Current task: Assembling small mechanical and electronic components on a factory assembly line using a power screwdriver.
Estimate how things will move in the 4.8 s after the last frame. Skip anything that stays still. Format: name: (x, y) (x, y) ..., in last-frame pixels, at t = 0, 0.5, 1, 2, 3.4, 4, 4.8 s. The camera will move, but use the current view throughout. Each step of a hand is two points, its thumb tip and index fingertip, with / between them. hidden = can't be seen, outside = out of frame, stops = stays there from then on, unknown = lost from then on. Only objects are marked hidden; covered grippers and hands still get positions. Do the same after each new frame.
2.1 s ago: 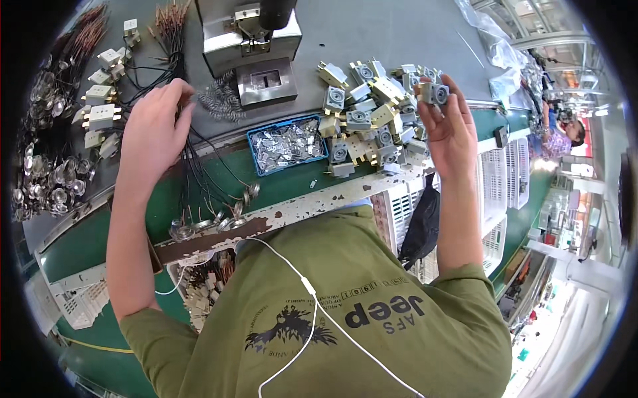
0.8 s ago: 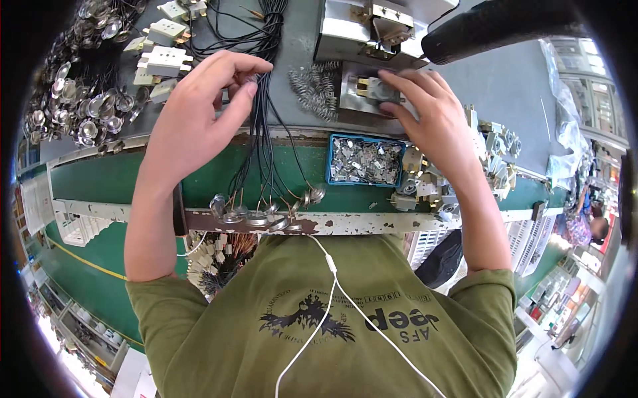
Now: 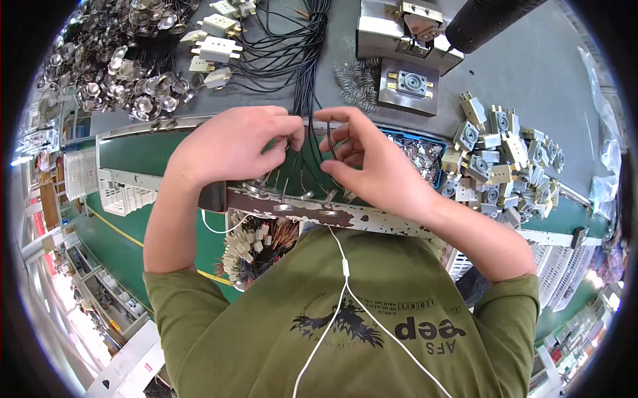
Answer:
black sensor wire with round metal cap: (330, 211) (343, 193) (363, 115) (459, 160) (426, 113) (424, 76) (412, 84)
black power screwdriver: (488, 20) (488, 20) (488, 20) (488, 20) (488, 20) (488, 20) (546, 51)
left hand: (278, 146)/(288, 144) (272, 142)/(279, 139) (308, 82)/(314, 70) (404, 87)/(405, 78) (393, 118)/(386, 101) (396, 86)/(409, 66) (398, 93)/(405, 74)
right hand: (327, 168)/(318, 120) (302, 144)/(313, 127) (403, 135)/(388, 111) (436, 165)/(447, 137) (429, 128)/(426, 95) (521, 79)/(530, 42) unknown

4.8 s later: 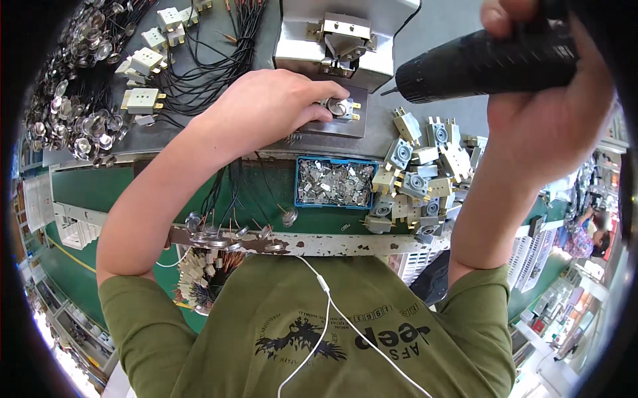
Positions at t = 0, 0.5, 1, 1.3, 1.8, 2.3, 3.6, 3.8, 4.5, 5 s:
black power screwdriver: (493, 62) (492, 8) outside outside (484, 44) (464, 45) (475, 64) (512, 74) outside outside
left hand: (324, 116)/(333, 94) (325, 117)/(333, 97) (324, 119)/(334, 97) (321, 120)/(335, 99) (326, 116)/(334, 93) (324, 116)/(332, 95) (322, 189)/(323, 185) (325, 192)/(325, 187) (332, 190)/(336, 182) (327, 190)/(333, 181)

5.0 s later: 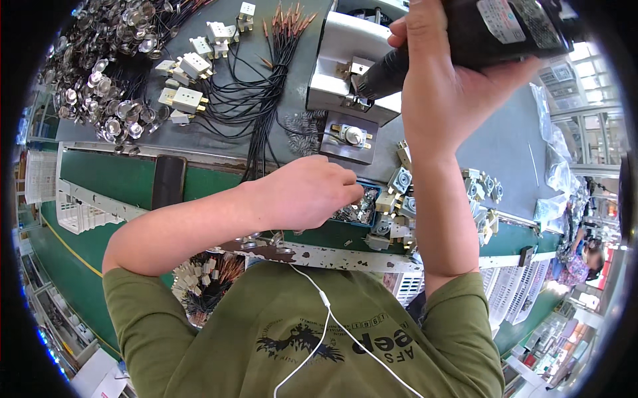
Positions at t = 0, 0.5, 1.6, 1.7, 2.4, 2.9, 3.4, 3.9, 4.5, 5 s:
grey thermostat housing with brass terminals: (352, 136) (352, 136) (352, 136) (352, 136) (352, 136) (350, 146) (216, 43) hidden hidden hidden
grey thermostat housing with brass terminals: hidden hidden hidden hidden hidden hidden (456, 157) (391, 140) (360, 146) (353, 134)
black sensor wire with round metal cap: (354, 135) (354, 135) (354, 135) (354, 135) (354, 135) (352, 143) (210, 45) hidden hidden hidden
black power screwdriver: (469, 35) (435, 87) (364, 99) (362, 98) (349, 106) (470, 108) (422, 59) stops
small coil spring: hidden hidden hidden hidden hidden hidden hidden hidden (291, 120) (273, 136)
left hand: (337, 204)/(343, 198) (337, 141)/(334, 131) (333, 138)/(330, 121) (335, 137)/(330, 117) (334, 143)/(328, 123) (333, 154)/(354, 136) (204, 47)/(210, 25) (287, 151)/(289, 142) (285, 125)/(288, 112) (245, 144)/(258, 133)
right hand: outside/(497, 0) (414, 14)/(480, 10) (329, 28)/outside (329, 30)/outside (318, 37)/outside (506, 42)/(518, 41) (449, 160)/(452, 146) (390, 157)/(396, 120) (367, 156)/(358, 129) (320, 195)/(311, 181)

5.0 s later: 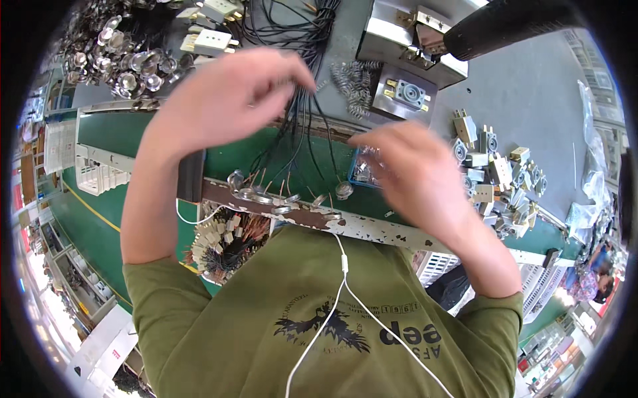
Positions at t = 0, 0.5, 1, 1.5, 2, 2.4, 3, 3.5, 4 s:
black sensor wire with round metal cap: (344, 190) (319, 195) (357, 222) (424, 143) (457, 180) (464, 176) (458, 139) (462, 110) (429, 125)
small coil spring: (319, 86) (313, 121) (348, 102) (395, 80) hidden hidden hidden hidden hidden
left hand: (284, 93)/(301, 81) (298, 123)/(313, 113) (279, 126)/(286, 122) (385, 89)/(394, 78) (403, 99)/(403, 89) (371, 150)/(381, 140) (388, 124)/(407, 115) (395, 122)/(397, 107) (364, 111)/(395, 103)
right hand: (368, 160)/(361, 142) (320, 155)/(321, 130) (330, 176)/(325, 117) (447, 164)/(451, 156) (426, 179)/(432, 146) (435, 166)/(424, 129) (445, 150)/(438, 121) (460, 118)/(455, 89) (432, 126)/(414, 116)

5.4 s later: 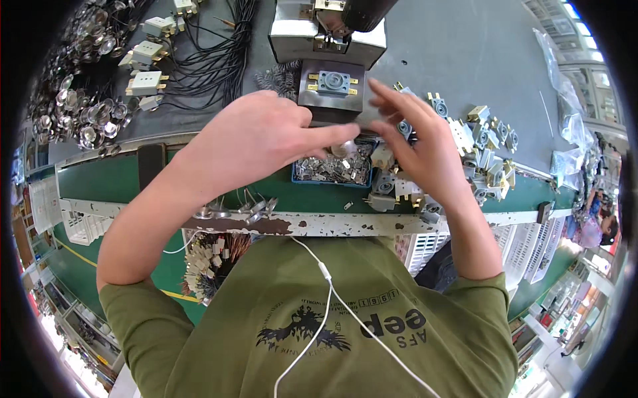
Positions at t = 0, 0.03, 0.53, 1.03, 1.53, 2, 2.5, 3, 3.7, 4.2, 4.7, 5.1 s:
black sensor wire with round metal cap: (343, 148) (340, 154) (336, 85) stops
black power screwdriver: (369, 13) (369, 13) (369, 13) outside outside outside outside outside outside (455, 8) (441, 8) (431, 16)
left hand: (320, 151)/(319, 129) (318, 153)/(323, 130) (322, 96)/(331, 74) (324, 95)/(333, 70) (324, 98)/(335, 75) (325, 98)/(339, 75) (327, 98)/(339, 76) (326, 96)/(334, 76) (327, 99)/(332, 77) (326, 95)/(331, 72) stops
right hand: (377, 130)/(366, 89) (382, 123)/(374, 82) (458, 56)/(459, 15) unknown

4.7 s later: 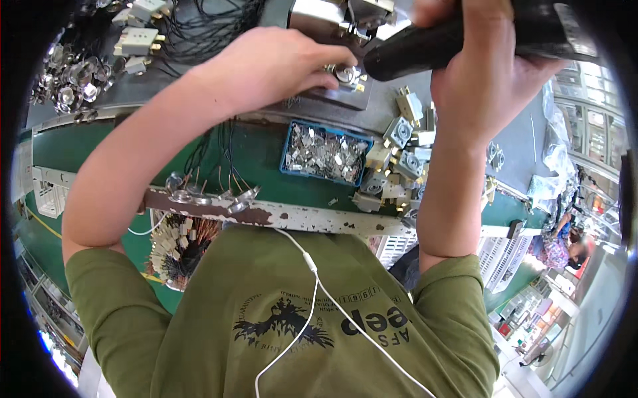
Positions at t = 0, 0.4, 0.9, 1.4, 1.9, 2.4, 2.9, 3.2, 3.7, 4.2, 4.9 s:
black power screwdriver: (478, 35) (464, 40) (462, 71) (540, 32) outside outside (475, 26) (454, 17) (370, 21) (357, 32) (373, 36)
left hand: (331, 85)/(340, 65) (330, 85)/(342, 66) (319, 129)/(328, 121) (313, 161)/(313, 154) (313, 157)/(319, 150) (318, 82)/(315, 74) (319, 84)/(315, 77) (312, 83)/(315, 76) (317, 86)/(314, 75) (321, 84)/(315, 62) (320, 87)/(321, 61)
right hand: outside outside (470, 6)/outside unknown

